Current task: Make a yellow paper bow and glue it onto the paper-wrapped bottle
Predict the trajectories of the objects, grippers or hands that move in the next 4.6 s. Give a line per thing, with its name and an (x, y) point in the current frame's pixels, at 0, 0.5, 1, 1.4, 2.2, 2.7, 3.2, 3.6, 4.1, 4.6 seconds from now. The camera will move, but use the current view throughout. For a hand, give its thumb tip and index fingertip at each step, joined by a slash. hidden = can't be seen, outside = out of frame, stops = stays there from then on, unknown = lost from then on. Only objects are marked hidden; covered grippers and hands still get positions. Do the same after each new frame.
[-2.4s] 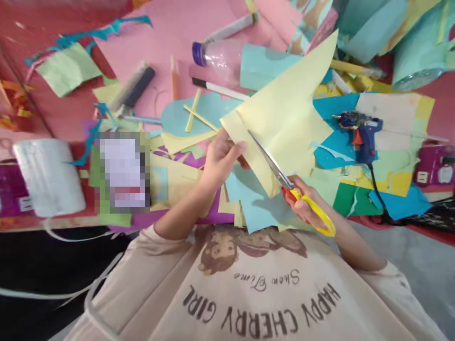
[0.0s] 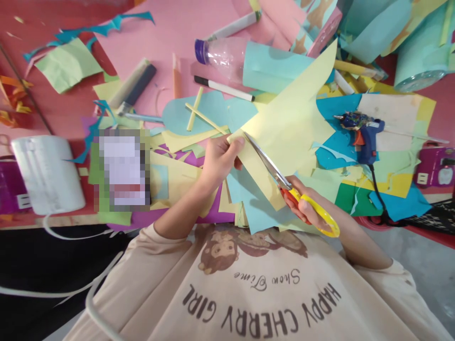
scissors with red and yellow handles: (289, 187) (286, 186) (286, 185) (286, 184) (299, 139) (303, 121) stops
large pale yellow paper sheet: (291, 126) (292, 127) (293, 130) (293, 139) (279, 108) stops
pale yellow paper strip: (259, 171) (257, 171) (257, 171) (259, 173) (261, 178) (265, 175) (284, 128) (285, 128) (285, 126) (283, 133)
left hand: (246, 135)/(238, 157) (247, 135)/(239, 157) (246, 135)/(239, 156) (247, 139)/(240, 159) (258, 147)/(243, 161) (264, 139)/(247, 154) (259, 122)/(258, 112) (263, 143)/(263, 137) (261, 134)/(250, 126) (258, 132)/(260, 128)
right hand: (295, 201)/(281, 194) (290, 198)/(276, 190) (292, 197)/(275, 189) (286, 198)/(275, 188) (300, 155)/(299, 140) (283, 156)/(282, 159) (276, 130)/(277, 145) (289, 117)/(286, 137) (280, 132)/(272, 138) (274, 134)/(278, 143)

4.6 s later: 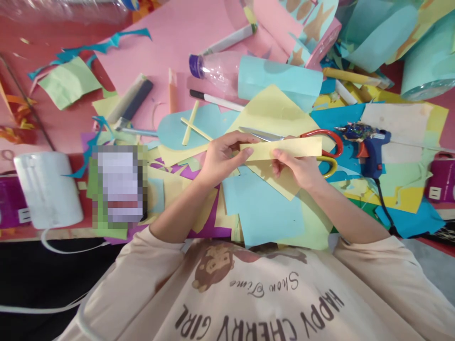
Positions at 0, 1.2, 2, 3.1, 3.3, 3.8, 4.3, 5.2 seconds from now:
pale yellow paper strip: (281, 149) (278, 149) (278, 149) (284, 145) (285, 145) (285, 146) (285, 145) (272, 145)
left hand: (255, 148)/(257, 143) (259, 149)/(257, 139) (256, 145)/(257, 140) (257, 144)/(246, 149) (255, 141)/(241, 148) (256, 144)/(243, 148) (256, 144)/(247, 150) (254, 146)/(253, 146)
right hand: (271, 150)/(276, 157) (271, 147)/(278, 156) (271, 148)/(280, 154) (279, 144)/(287, 150) (278, 143)/(286, 150) (278, 144)/(286, 150) (278, 144)/(286, 150) (277, 154)/(277, 147)

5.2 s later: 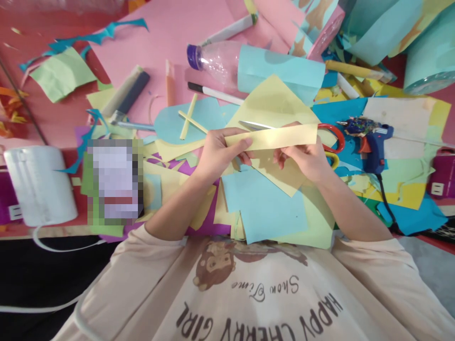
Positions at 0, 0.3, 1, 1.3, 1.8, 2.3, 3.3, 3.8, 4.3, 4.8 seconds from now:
pale yellow paper strip: (272, 138) (265, 144) (255, 155) (254, 154) (258, 141) (259, 142) (260, 141) (258, 138) stops
left hand: (254, 140)/(253, 141) (257, 143)/(256, 146) (262, 149)/(261, 151) (265, 158)/(264, 151) (258, 143)/(255, 131) (261, 144)/(258, 132) (258, 139)/(257, 129) (258, 138)/(257, 128) (252, 137)/(256, 127) (248, 131)/(252, 122)
right hand: (278, 147)/(277, 140) (275, 149)/(277, 152) (269, 152)/(271, 153) (269, 150)/(274, 155) (275, 144)/(282, 151) (276, 141)/(282, 146) (276, 141)/(282, 135) (276, 140)/(274, 135) (277, 140)/(273, 127) (278, 139)/(273, 133)

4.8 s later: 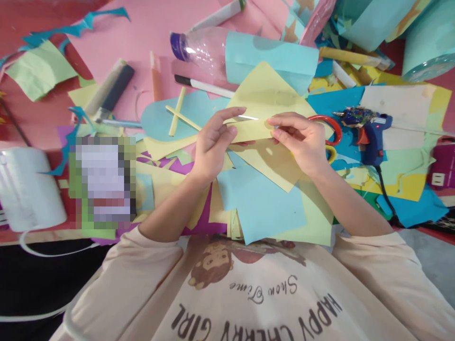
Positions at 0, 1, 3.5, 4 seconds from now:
scissors with red and yellow handles: (314, 123) (314, 123) (318, 185) (308, 185)
pale yellow paper strip: (251, 130) (257, 150) (246, 154) (246, 156)
left hand: (239, 124)/(244, 115) (250, 140)/(253, 121) (256, 150)/(259, 165) (258, 150)/(260, 168)
right hand: (271, 132)/(266, 126) (263, 146)/(262, 134) (310, 200)/(303, 192) (295, 192)/(294, 188)

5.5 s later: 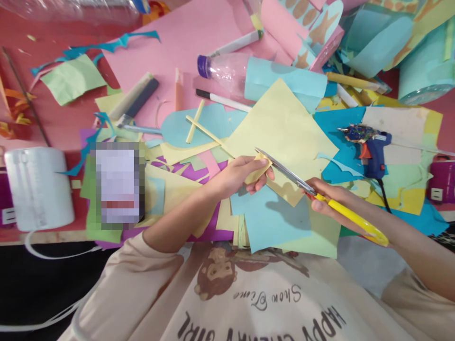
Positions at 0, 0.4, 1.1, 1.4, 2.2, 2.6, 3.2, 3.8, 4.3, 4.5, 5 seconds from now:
scissors with red and yellow handles: (314, 193) (313, 192) (315, 193) (314, 169) (305, 138) stops
pale yellow paper strip: (258, 169) (258, 169) (257, 170) (257, 167) (249, 144) (265, 137) (261, 134) (257, 138) (259, 135) (249, 131) (257, 146)
left hand: (270, 161)/(271, 180) (269, 160)/(270, 180) (263, 158)/(270, 179) (265, 157)/(271, 177) (253, 129)/(269, 132) (255, 141)/(265, 121) (254, 138)/(250, 138) (251, 139)/(259, 137) (260, 147)/(258, 120) (245, 136)/(240, 106) (250, 135)/(246, 114)
right hand: (305, 199)/(305, 200) (304, 200)/(304, 199) (303, 201)/(303, 199) (305, 183)/(307, 174) (281, 151)/(282, 151) (264, 148)/(272, 159) (268, 147)/(273, 142) (274, 147)/(269, 151) (271, 150)/(269, 160) (266, 164)/(267, 178) (263, 181)/(277, 189)

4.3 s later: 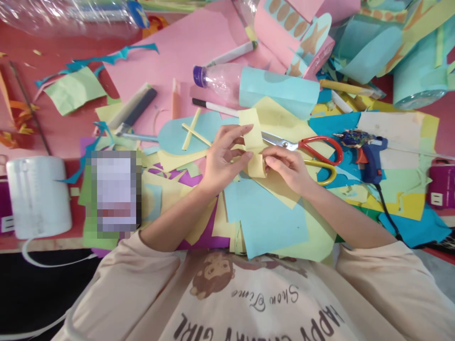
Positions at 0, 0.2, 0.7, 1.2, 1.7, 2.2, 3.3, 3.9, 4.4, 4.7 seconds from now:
scissors with red and yellow handles: (297, 147) (297, 147) (297, 147) (297, 147) (293, 148) (343, 168) (311, 184) (311, 184) (311, 185) (315, 184)
pale yellow paper strip: (254, 142) (243, 139) (252, 153) (253, 177) (252, 178) (254, 179) (260, 193) (260, 193) (259, 192) (258, 189)
left hand: (255, 155)/(252, 128) (238, 144)/(234, 115) (244, 143)/(240, 122) (255, 161)/(262, 149) (254, 172)/(260, 154) (255, 176)/(262, 150) (259, 188)/(273, 156) (259, 187)/(273, 156) (258, 186)/(274, 155) (258, 185)/(271, 152)
right hand: (265, 157)/(264, 167) (260, 171)/(262, 184) (258, 188)/(272, 196) (305, 177)/(298, 162) (309, 162)/(294, 140) (339, 181)/(341, 163) (306, 197)/(306, 177) (307, 197)/(306, 179) (308, 195)/(308, 181) (311, 193)/(311, 177)

